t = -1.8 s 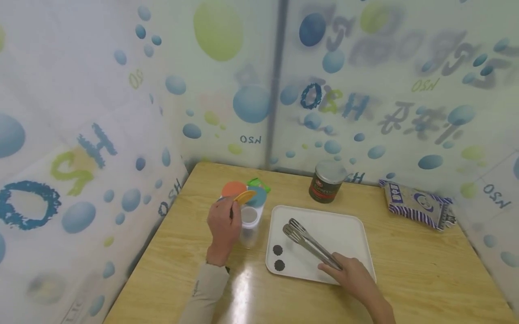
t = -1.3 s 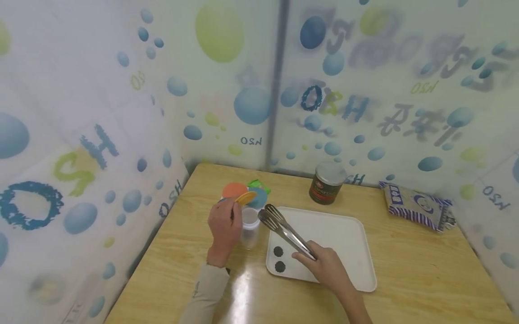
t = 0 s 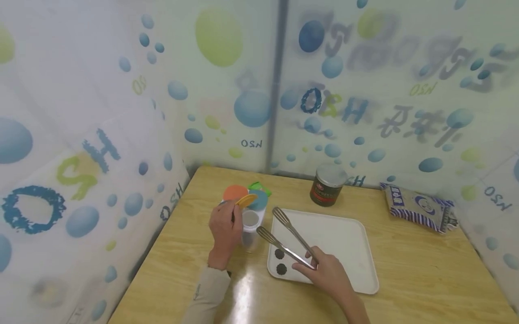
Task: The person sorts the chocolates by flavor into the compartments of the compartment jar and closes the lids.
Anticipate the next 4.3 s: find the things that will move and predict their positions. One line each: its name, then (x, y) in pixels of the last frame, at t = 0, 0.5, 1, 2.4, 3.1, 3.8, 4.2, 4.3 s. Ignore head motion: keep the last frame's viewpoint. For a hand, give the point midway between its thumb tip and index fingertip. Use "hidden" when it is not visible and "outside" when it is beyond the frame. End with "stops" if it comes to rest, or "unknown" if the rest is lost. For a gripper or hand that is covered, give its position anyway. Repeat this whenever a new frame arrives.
metal tongs: (292, 243) (301, 259) (303, 263) (281, 231) (281, 233) (300, 253) (308, 273) (309, 274)
round dark chocolate: (280, 254) (280, 254) (281, 252) (256, 214) hidden hidden hidden hidden
right hand: (295, 263) (310, 280) (315, 283) (288, 253) (289, 254) (307, 273) (318, 292) (320, 294)

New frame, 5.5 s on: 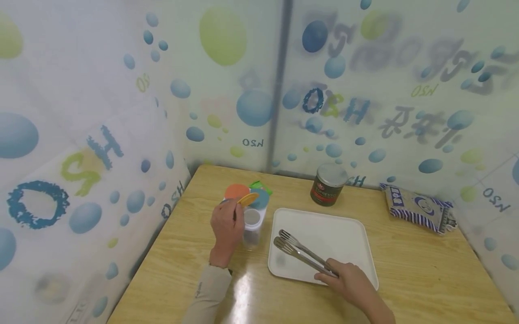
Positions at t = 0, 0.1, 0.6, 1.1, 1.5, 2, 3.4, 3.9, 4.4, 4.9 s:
metal tongs: (308, 257) (307, 251) (289, 229) (279, 229) (279, 230) (294, 237) (404, 256) (404, 258) (406, 263) (406, 263)
yellow jar lid: (249, 199) (249, 199) (249, 199) (248, 199) (248, 199) (249, 199) (249, 199) (249, 200) (251, 203) (254, 217)
round dark chocolate: (284, 240) (282, 235) (266, 211) (256, 213) hidden hidden hidden hidden hidden hidden
right hand: (319, 277) (316, 272) (298, 251) (287, 251) (287, 251) (299, 255) (402, 272) (404, 276) (389, 250) (290, 222)

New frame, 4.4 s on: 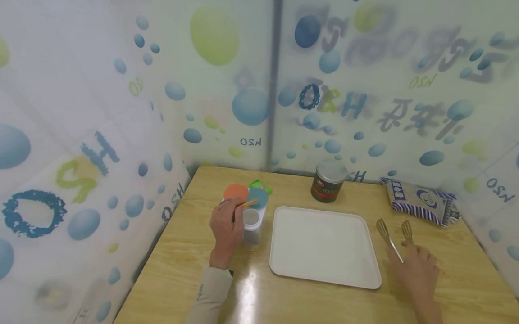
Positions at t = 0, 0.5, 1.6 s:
yellow jar lid: (249, 203) (253, 217) (255, 217)
right hand: (391, 246) (290, 221) (256, 206)

